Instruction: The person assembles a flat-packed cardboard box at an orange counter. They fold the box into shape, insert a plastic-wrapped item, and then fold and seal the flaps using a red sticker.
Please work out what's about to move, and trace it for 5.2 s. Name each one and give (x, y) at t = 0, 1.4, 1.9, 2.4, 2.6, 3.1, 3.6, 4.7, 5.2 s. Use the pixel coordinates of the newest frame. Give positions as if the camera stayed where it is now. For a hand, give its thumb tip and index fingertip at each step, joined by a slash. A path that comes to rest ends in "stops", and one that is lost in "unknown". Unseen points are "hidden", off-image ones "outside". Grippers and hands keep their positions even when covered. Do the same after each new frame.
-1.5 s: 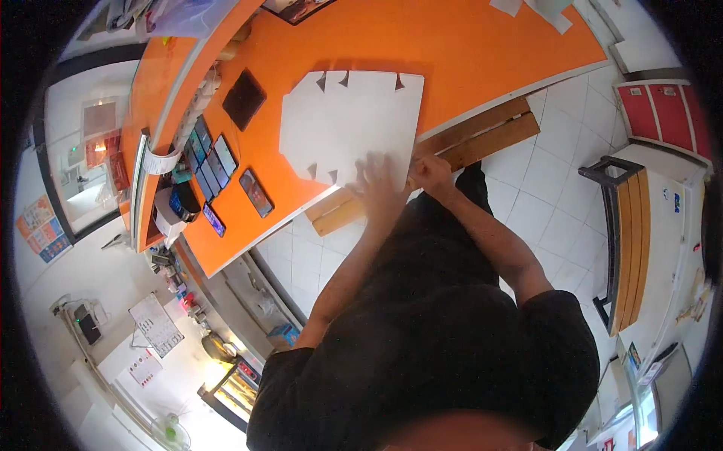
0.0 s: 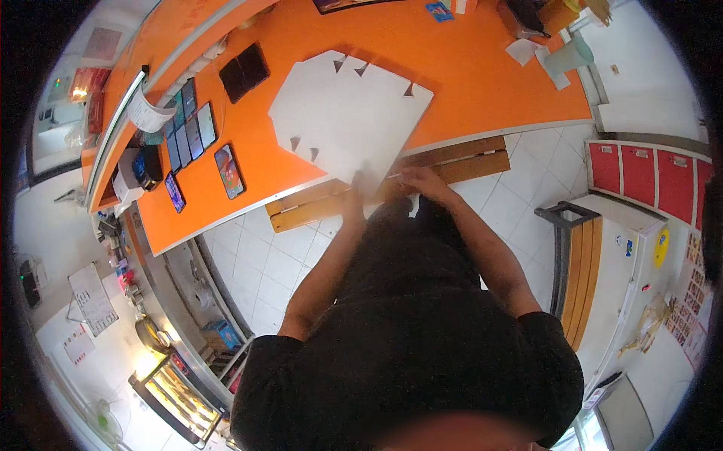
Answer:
stack of flat white cardboard box blanks: (350, 118) (343, 142) (320, 154) (319, 148) (317, 143) (318, 135) (318, 134) (317, 136) (314, 139)
left hand: (365, 175)/(359, 167) (365, 203)/(365, 194) (290, 197)/(287, 198) (289, 191)/(270, 190) (280, 177)/(254, 181) (390, 143)/(362, 112) (386, 141)/(361, 115) (392, 144)/(368, 112) (390, 145)/(371, 105)
right hand: (402, 176)/(398, 176) (529, 127)/(526, 126) (494, 129)/(490, 135) (488, 123)/(484, 129) (494, 125)/(489, 131) (466, 154)/(463, 159) (382, 111)/(375, 101) (381, 119)/(378, 115) (384, 131)/(383, 127)

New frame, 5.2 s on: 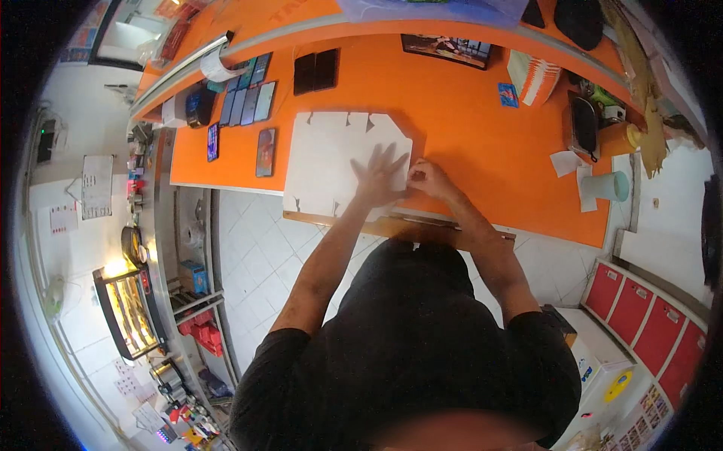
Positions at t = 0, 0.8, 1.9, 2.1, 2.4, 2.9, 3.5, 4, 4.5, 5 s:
stack of flat white cardboard box blanks: (346, 163) (342, 164) (331, 171) (331, 171) (331, 171) (331, 171) (331, 171) (331, 171) (344, 176) (364, 182)
cardboard box blank with red printed side: hidden (344, 161) (467, 233) (466, 243) (457, 242) (432, 216) (273, 160) (330, 174) hidden hidden
left hand: (408, 197)/(407, 155) (294, 175)/(280, 173) (451, 314)/(473, 289) (421, 209)/(415, 192) (406, 196)/(397, 195) (379, 192)/(383, 187) (254, 220)/(259, 191) (273, 177)/(278, 176) (369, 246)/(379, 245) (375, 242)/(379, 237)
right hand: (408, 182)/(410, 178) (411, 187)/(413, 183) (529, 247)/(507, 227) (511, 276)/(508, 254) (493, 283)/(491, 266) (477, 245)/(482, 238) (241, 210)/(254, 176) (414, 186)/(419, 178) (413, 210)/(415, 210) (409, 230)/(407, 228)

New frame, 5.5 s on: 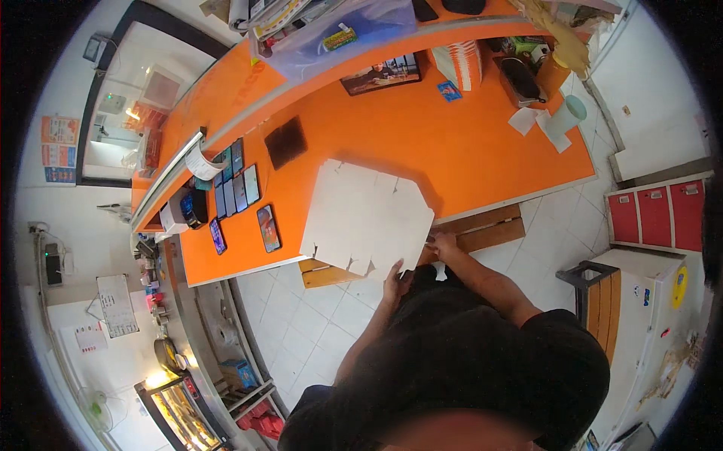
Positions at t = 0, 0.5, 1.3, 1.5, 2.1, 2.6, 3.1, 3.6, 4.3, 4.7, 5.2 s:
stack of flat white cardboard box blanks: (365, 219) (372, 218) (388, 195) (379, 191) (369, 191) (390, 206) (361, 217) (347, 221) (348, 221) (337, 227) (318, 258)
cardboard box blank with red printed side: hidden hidden hidden hidden hidden hidden hidden hidden hidden (394, 201) (384, 186)
left hand: (398, 263)/(401, 260) (388, 263)/(390, 261) (367, 237)/(381, 239) (346, 240)/(360, 236) (329, 231)/(346, 227) (438, 255)/(445, 249) (339, 243)/(332, 238) (349, 246)/(343, 242) (373, 238)/(365, 229) (369, 238)/(360, 230) (361, 236)/(360, 226)
right hand: (431, 231)/(427, 228) (503, 219)/(502, 215) (494, 225)/(498, 220) (489, 216)/(490, 212) (487, 196)/(488, 191) (468, 241)/(463, 242) (435, 221)/(437, 220) (473, 182)/(484, 175) (451, 210)/(460, 190) (446, 205)/(454, 192) (444, 197)/(444, 178)

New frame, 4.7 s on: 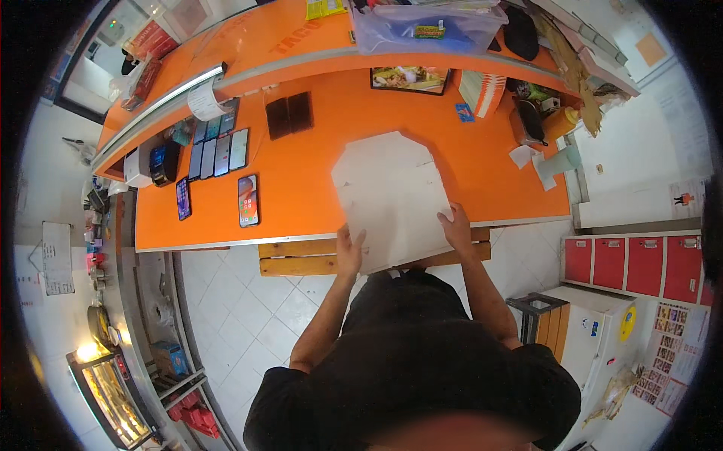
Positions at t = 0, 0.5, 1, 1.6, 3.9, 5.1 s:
cardboard box blank with red printed side: (392, 200) (391, 182) (393, 189) (389, 202) (388, 224) (392, 226)
left hand: (362, 231)/(350, 222) (359, 227)/(358, 217) (350, 217)/(337, 208) (404, 251)/(405, 249) (366, 210)/(348, 190) (390, 193)/(386, 183)
right hand: (440, 214)/(449, 203) (445, 205)/(447, 188) (435, 200)/(442, 182) (417, 174)/(417, 151) (403, 176)/(394, 166) (409, 185)/(409, 165)

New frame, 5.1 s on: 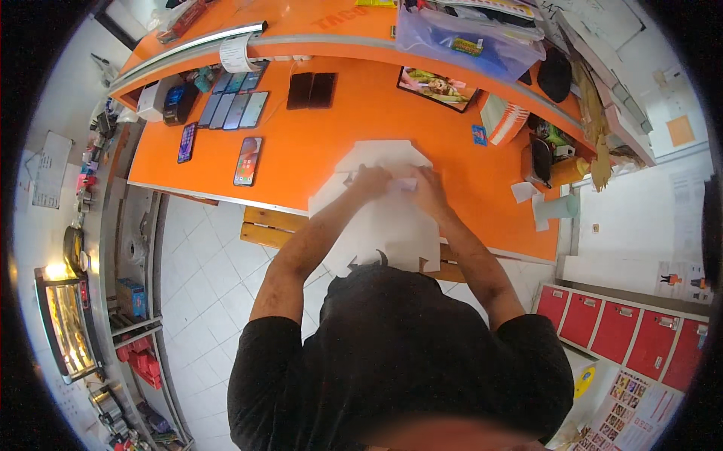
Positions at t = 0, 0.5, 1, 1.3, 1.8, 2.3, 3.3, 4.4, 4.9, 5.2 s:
cardboard box blank with red printed side: (378, 223) (385, 199) (397, 217) (385, 224) (382, 225) (383, 228) (394, 209) (383, 224) (389, 173) (401, 162)
left hand: (385, 192)/(385, 181) (379, 163)/(377, 154) (358, 176)/(366, 174) (359, 194)/(352, 183) (362, 175)/(370, 165) (368, 179)/(373, 176) (385, 172)/(384, 158) (354, 194)/(364, 200) (325, 177)/(342, 172) (295, 219)/(345, 184)
right hand: (405, 189)/(411, 170) (422, 177)/(420, 164) (409, 171)/(401, 158) (396, 181)/(391, 165) (398, 185)/(394, 175) (415, 187)/(411, 183) (442, 182)/(461, 160) (384, 203)/(376, 194) (444, 196)/(470, 186) (444, 194)/(444, 184)

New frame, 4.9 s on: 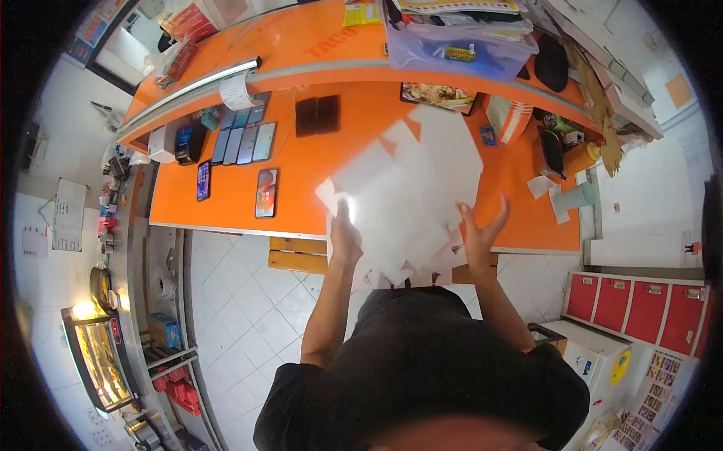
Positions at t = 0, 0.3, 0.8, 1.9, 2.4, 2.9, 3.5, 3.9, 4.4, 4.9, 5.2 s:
cardboard box blank with red printed side: (404, 189) (414, 178) (405, 221) (406, 230) (412, 254) (407, 242) (404, 231) (404, 236) (408, 241) (406, 239) (409, 203)
left hand: (343, 202)/(359, 194) (318, 249)/(362, 207) (361, 229)/(367, 218) (373, 239)/(372, 229) (375, 254)/(379, 242) (375, 237)/(377, 227) (381, 224)/(379, 214) (383, 220)/(367, 208) (375, 231)/(380, 215) (375, 225)/(381, 210) (361, 195)/(359, 190)
right hand: (461, 205)/(485, 190) (461, 202)/(460, 191) (442, 215)/(439, 204) (445, 225)/(443, 210) (454, 253)/(440, 237) (471, 237)/(454, 205) (421, 192)/(418, 176) (419, 216)/(410, 208) (418, 239)/(412, 222) (417, 227)/(412, 205) (459, 213)/(481, 187)

